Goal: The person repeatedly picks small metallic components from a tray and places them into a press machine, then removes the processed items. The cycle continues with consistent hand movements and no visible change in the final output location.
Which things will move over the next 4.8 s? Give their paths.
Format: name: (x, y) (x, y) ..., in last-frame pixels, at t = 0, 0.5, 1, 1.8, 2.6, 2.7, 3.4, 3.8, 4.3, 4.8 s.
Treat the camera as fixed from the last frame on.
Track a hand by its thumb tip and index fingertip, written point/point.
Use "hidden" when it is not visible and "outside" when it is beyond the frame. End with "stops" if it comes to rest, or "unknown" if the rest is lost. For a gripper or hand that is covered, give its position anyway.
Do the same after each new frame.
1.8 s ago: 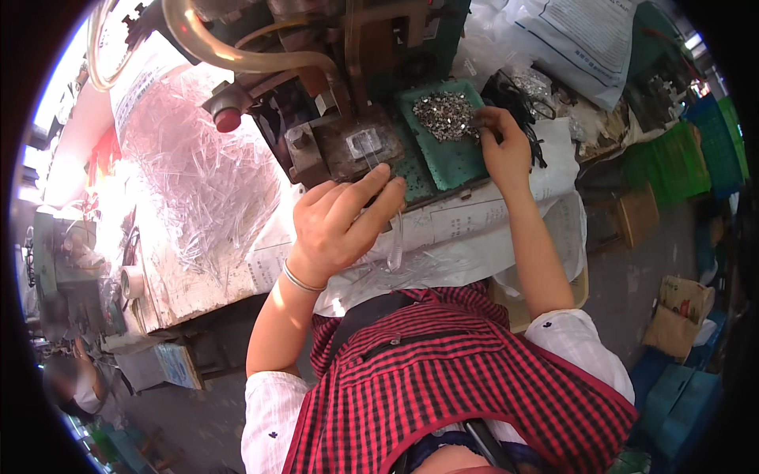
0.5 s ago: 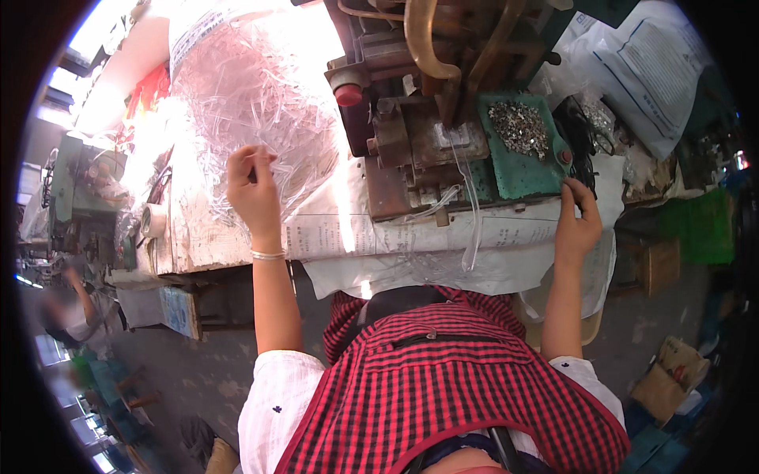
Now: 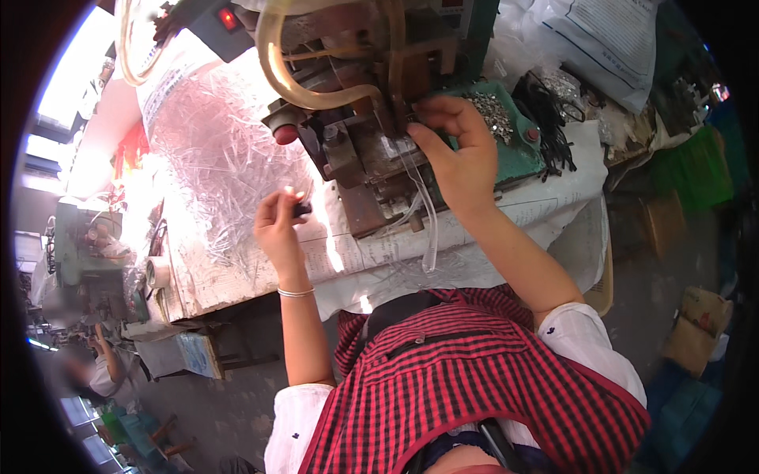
small black handheld device: (302, 210) hidden hidden hidden hidden (249, 202) (316, 178) (323, 160) (402, 211) (319, 204)
clear plastic loop strip: (280, 199) (375, 254) (429, 217) (430, 210) (430, 210) (430, 210) hidden hidden hidden hidden
clear plastic loop strip: hidden hidden hidden hidden hidden (233, 178) (291, 174) (293, 156) (424, 207) (432, 209)
left hand: (280, 192)/(285, 190) (395, 209)/(389, 194) (435, 195)/(433, 187) (403, 269)/(394, 252) (259, 186)/(256, 184) (252, 187)/(249, 183) (287, 178)/(276, 168) (314, 156)/(307, 149) (433, 196)/(430, 192) (272, 216)/(270, 203)
right hand: (412, 134)/(424, 110) (460, 148)/(452, 114) (508, 153)/(504, 142) (501, 146)/(501, 137) (423, 125)/(423, 110) (413, 128)/(420, 105) (392, 138)/(411, 95) (406, 150)/(412, 96) (493, 158)/(495, 145) (504, 147)/(502, 135)

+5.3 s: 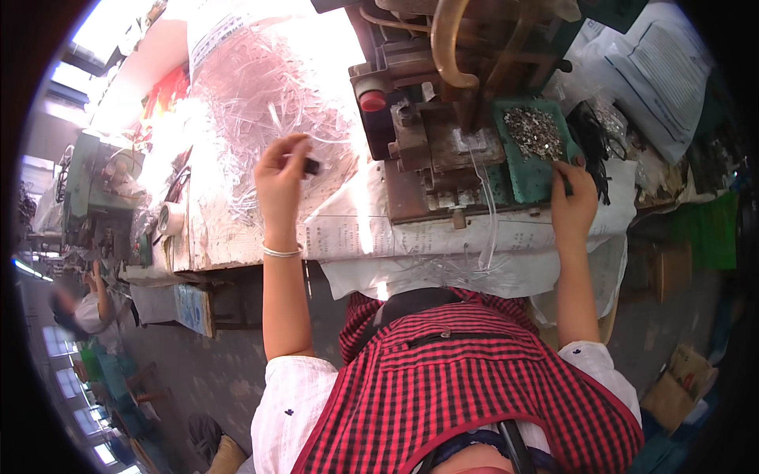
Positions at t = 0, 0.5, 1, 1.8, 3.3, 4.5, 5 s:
small black handheld device: (311, 167) (324, 160) (436, 185) hidden (339, 171) hidden hidden
clear plastic loop strip: (285, 136) (293, 132) (409, 205) (484, 205) (484, 205) hidden hidden
clear plastic loop strip: hidden hidden hidden hidden (302, 158) (477, 208) (477, 208)
left hand: (309, 146)/(309, 144) (313, 137)/(314, 137) (433, 192)/(422, 182) (446, 227)/(448, 204) (317, 150)/(320, 146) (453, 218)/(457, 204) (313, 139)/(311, 135)
right hand: (557, 172)/(556, 163) (505, 140)/(503, 129) (469, 142)/(487, 94) (526, 159)/(531, 157) (475, 125)/(486, 109) (531, 162)/(535, 157) (562, 149)/(563, 141)

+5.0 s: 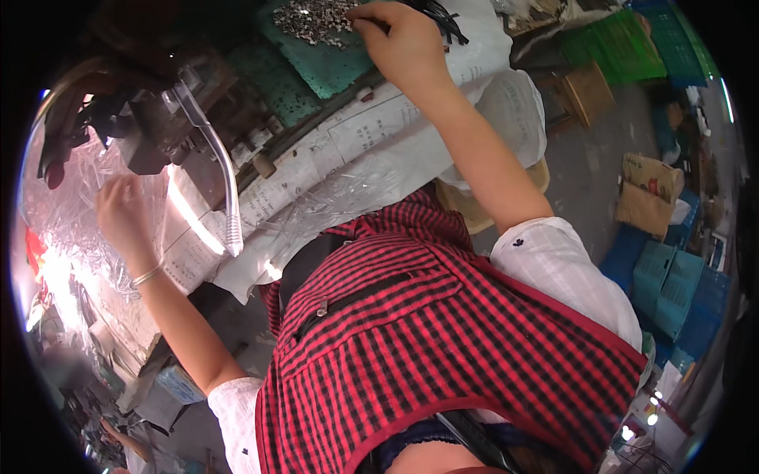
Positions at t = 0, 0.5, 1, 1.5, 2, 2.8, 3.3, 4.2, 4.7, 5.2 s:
small black handheld device: hidden (151, 226) (147, 202) hidden hidden hidden (115, 204) hidden hidden hidden
clear plastic loop strip: hidden (131, 231) (113, 221) (210, 223) (249, 156) (258, 137) (258, 137) hidden hidden hidden
left hand: (129, 175)/(126, 174) (126, 217)/(131, 211) (118, 207)/(126, 201) (219, 152)/(192, 150) (258, 126)/(234, 130) (147, 164)/(146, 161) (123, 176)/(125, 177) (239, 125)/(228, 120) (251, 127)/(238, 114) (122, 201)/(119, 202)
right hand: (365, 10)/(365, 2) (377, 42)/(376, 32) (217, 69)/(224, 29) (301, 43)/(283, 8) (368, 48)/(372, 42) (323, 32)/(318, 25) (341, 43)/(328, 32) (287, 14)/outside (367, 45)/(367, 35) (333, 23)/(335, 15)

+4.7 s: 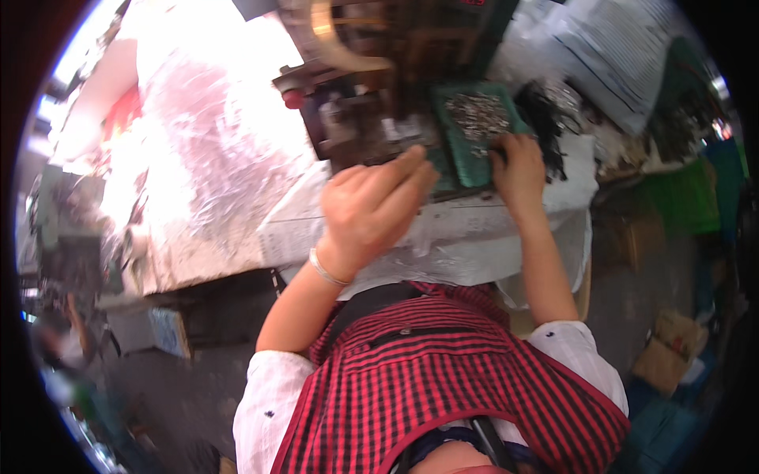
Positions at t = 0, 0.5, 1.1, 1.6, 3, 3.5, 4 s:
small black handheld device: hidden hidden (267, 198) (292, 176) hidden hidden hidden
clear plastic loop strip: hidden hidden hidden (254, 176) (426, 192) stops
left hand: (423, 180)/(429, 168) (265, 160)/(262, 158) (259, 182)/(260, 180) (281, 169)/(278, 164) (240, 208)/(225, 203) (238, 232)/(232, 229) (256, 175)/(241, 159)
right hand: (497, 154)/(500, 147) (485, 129)/(487, 122) (528, 172)/(530, 164) (414, 119)/(428, 94) (509, 153)/(511, 142) (539, 176)/(538, 167) (428, 108)/(428, 97)

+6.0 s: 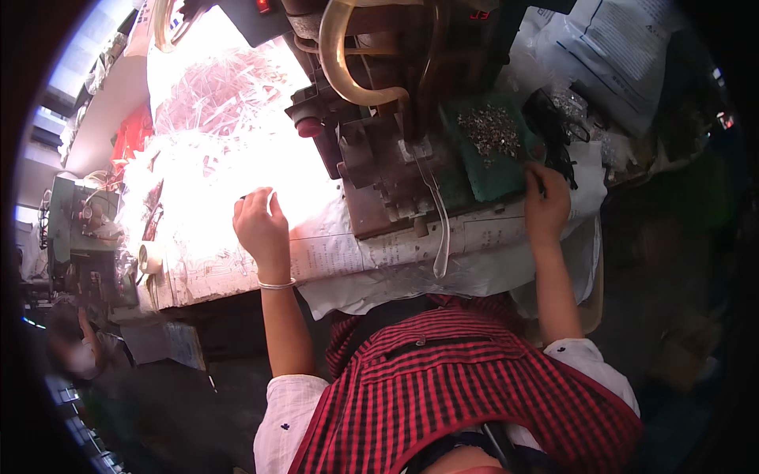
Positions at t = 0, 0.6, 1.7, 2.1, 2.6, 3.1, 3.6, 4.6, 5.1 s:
small black handheld device: hidden (250, 173) hidden hidden (269, 187) (305, 186) hidden hidden hidden
clear plastic loop strip: hidden (232, 171) (437, 217) (445, 211) (445, 211) (445, 211) hidden hidden hidden
clear plastic loop strip: hidden hidden hidden hidden (262, 182) (280, 171) (354, 223) (444, 208) (444, 208)
left hand: (278, 199)/(274, 194) (228, 171)/(228, 161) (434, 200)/(444, 188) (286, 205)/(284, 203) (254, 184)/(255, 174) (302, 172)/(299, 172) (384, 191)/(375, 186) (283, 214)/(270, 208) (257, 166)/(258, 167)
right hand: (528, 171)/(528, 161) (437, 126)/(441, 107) (494, 166)/(497, 154) (517, 158)/(516, 148) (504, 150)/(502, 142) (457, 136)/(455, 122) (421, 140)/(432, 97) (513, 158)/(513, 150) (533, 170)/(534, 161)

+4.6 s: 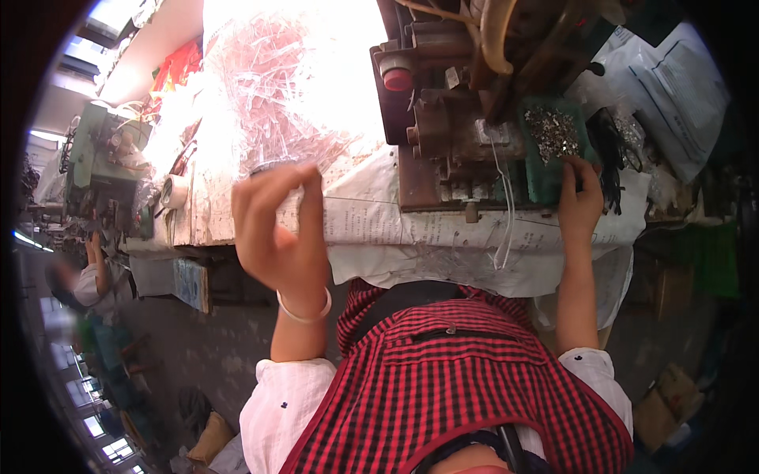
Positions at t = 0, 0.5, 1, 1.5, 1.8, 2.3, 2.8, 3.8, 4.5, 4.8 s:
small black handheld device: hidden hidden (327, 155) (438, 176) hidden hidden hidden hidden (475, 224) (477, 222)
clear plastic loop strip: hidden hidden (313, 137) (406, 196) (501, 196) (500, 201) (500, 201) (500, 201) hidden hidden
clear plastic loop strip: hidden hidden hidden hidden hidden hidden hidden (307, 128) (485, 203) (487, 204)
left hand: (332, 175)/(321, 167) (304, 121)/(304, 123) (325, 132)/(322, 141) (429, 182)/(420, 170) (502, 204)/(507, 197) (470, 234)/(483, 220) (343, 142)/(343, 138) (321, 135)/(319, 129) (485, 162)/(499, 180) (482, 159)/(496, 178)
right hand: (564, 165)/(565, 157) (581, 181)/(583, 173) (517, 122)/(519, 111) (489, 128)/(510, 85) (567, 131)/(576, 108) (542, 161)/(547, 157) (553, 143)/(553, 134) (489, 123)/(511, 96) (573, 157)/(571, 138) (559, 170)/(562, 165)

